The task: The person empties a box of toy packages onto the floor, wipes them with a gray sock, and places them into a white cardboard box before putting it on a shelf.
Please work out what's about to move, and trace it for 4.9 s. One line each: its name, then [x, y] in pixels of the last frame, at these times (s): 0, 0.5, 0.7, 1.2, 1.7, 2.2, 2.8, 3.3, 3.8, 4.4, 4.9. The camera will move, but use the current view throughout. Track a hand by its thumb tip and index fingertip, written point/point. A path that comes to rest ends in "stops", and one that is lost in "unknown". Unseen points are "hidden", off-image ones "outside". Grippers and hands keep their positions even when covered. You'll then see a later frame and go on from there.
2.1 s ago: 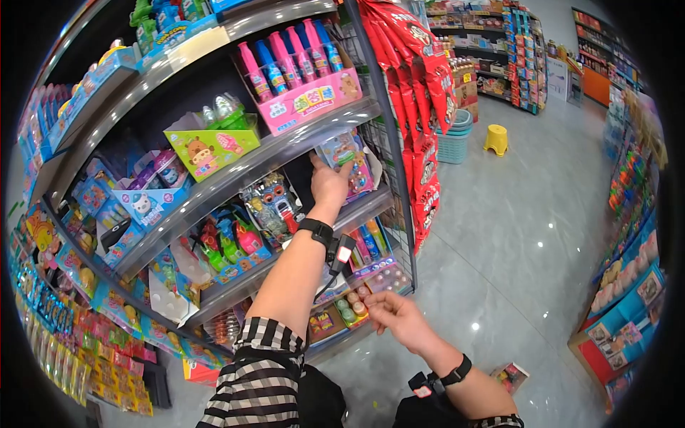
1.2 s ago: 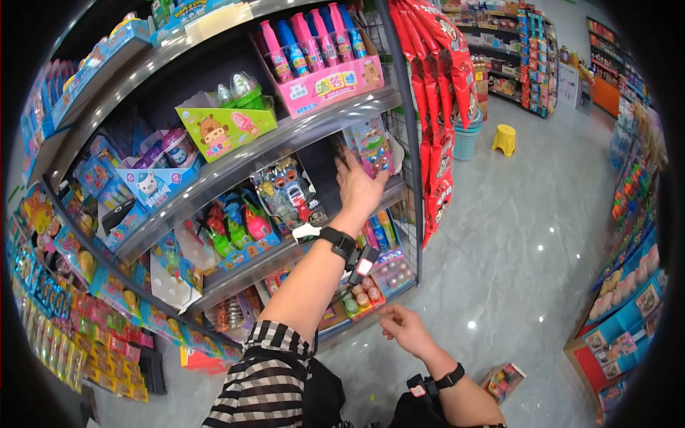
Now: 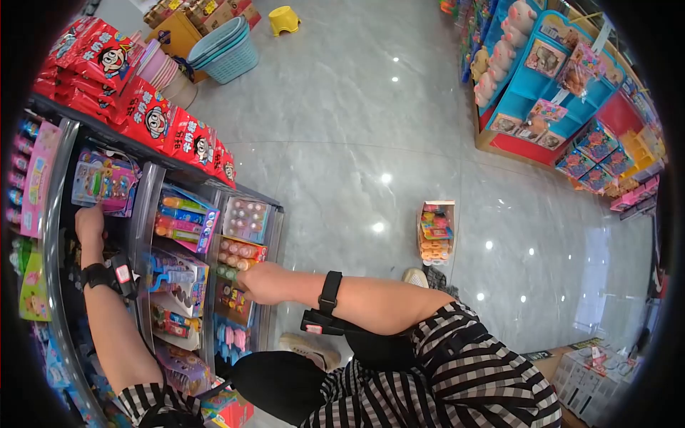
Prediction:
purple display box of toy candy packs: [105, 182] [105, 182] [105, 182] [105, 182] [89, 197] [96, 194] [92, 225] [86, 233] [88, 229] [98, 230] [102, 223]
left hand: [98, 197]/[98, 214] [101, 208]/[101, 234] [90, 226]/[88, 236] [116, 220]/[100, 201] [130, 189]/[111, 167] [138, 173]/[117, 175] [119, 209]/[109, 207] [124, 235]/[107, 218] [107, 242]/[57, 236] [80, 253]/[72, 248] [82, 247]/[75, 240]
right hand: [248, 297]/[251, 289] [250, 297]/[250, 285] [251, 299]/[251, 284] [234, 273]/[232, 249] [256, 289]/[249, 271] [258, 289]/[252, 274] [259, 291]/[252, 276] [260, 293]/[254, 278] stops

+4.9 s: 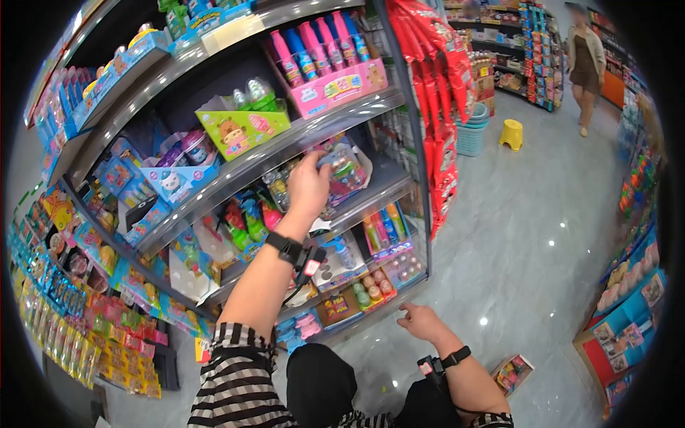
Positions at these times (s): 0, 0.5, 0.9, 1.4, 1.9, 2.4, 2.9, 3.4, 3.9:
orange and white cardboard display box: [512, 374] [512, 374] [512, 374] [512, 374] [509, 376] [500, 323] [407, 308] [400, 314] [414, 336]
bunch of colorful toy packages: [512, 372] [512, 372] [512, 372] [512, 372] [512, 372] [500, 325] [410, 306] [403, 313] [420, 324]
left hand: [324, 166]/[319, 154] [341, 182]/[321, 148] [340, 196]/[319, 160] [390, 348]/[398, 330] [386, 360]/[394, 348] [416, 337]/[418, 317] [391, 296]/[401, 297] [388, 302]/[396, 304] [399, 319]/[405, 321]
right hand: [398, 322]/[402, 310] [398, 322]/[402, 309] [403, 320]/[406, 306] [534, 388]/[536, 388] [503, 391]/[504, 394] [508, 347]/[503, 349] [435, 320]/[434, 326] [409, 348]/[412, 307] [431, 319]/[442, 301]

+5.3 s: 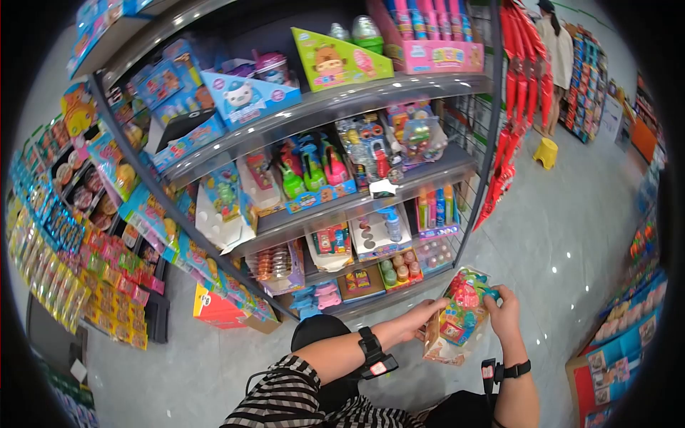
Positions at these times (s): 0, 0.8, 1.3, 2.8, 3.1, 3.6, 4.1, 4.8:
orange and white cardboard display box: [455, 321] [445, 316] [446, 313] [452, 300] [452, 289] [456, 292] [456, 303] [460, 311]
bunch of colorful toy packages: [463, 307] [462, 295] [457, 294] [458, 299] [458, 298] [460, 298] [461, 296] [465, 305]
left hand: [448, 298]/[444, 305] [443, 292]/[442, 300] [440, 288]/[442, 296] [440, 284]/[435, 287] [437, 278]/[429, 280] [442, 283]/[432, 279] [440, 285]/[441, 293] [449, 292]/[445, 296]
right hand: [485, 299]/[489, 294] [479, 295]/[482, 284] [478, 290]/[481, 280] [485, 299]/[486, 293] [480, 317]/[480, 309] [481, 312]/[482, 298] [480, 306]/[482, 296] [484, 311]/[488, 296]

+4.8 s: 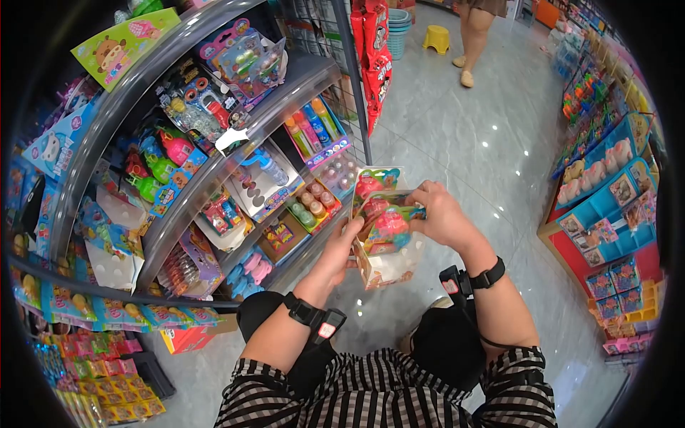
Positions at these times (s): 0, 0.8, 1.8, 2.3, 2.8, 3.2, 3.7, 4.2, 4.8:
orange and white cardboard display box: [384, 232] [376, 225] [372, 224] [377, 212] [457, 133] [510, 131] [419, 225] [380, 252] [380, 249]
bunch of colorful toy packages: [387, 223] [381, 220] [381, 220] [393, 217] [488, 255] [540, 267] [420, 219] [371, 238] [373, 240]
left hand: [359, 217]/[361, 220] [360, 229]/[340, 212] [348, 223]/[333, 212] [354, 230]/[331, 197] [425, 235]/[386, 92] [480, 252]/[500, 82] [379, 230]/[366, 193] [344, 239]/[359, 248] [348, 240]/[358, 244]
right hand: [413, 221]/[410, 203] [396, 232]/[387, 209] [405, 221]/[397, 201] [422, 215]/[413, 196] [526, 198]/[492, 158] [596, 210]/[534, 149] [452, 211]/[454, 168] [396, 217]/[391, 198] [396, 223]/[395, 208]

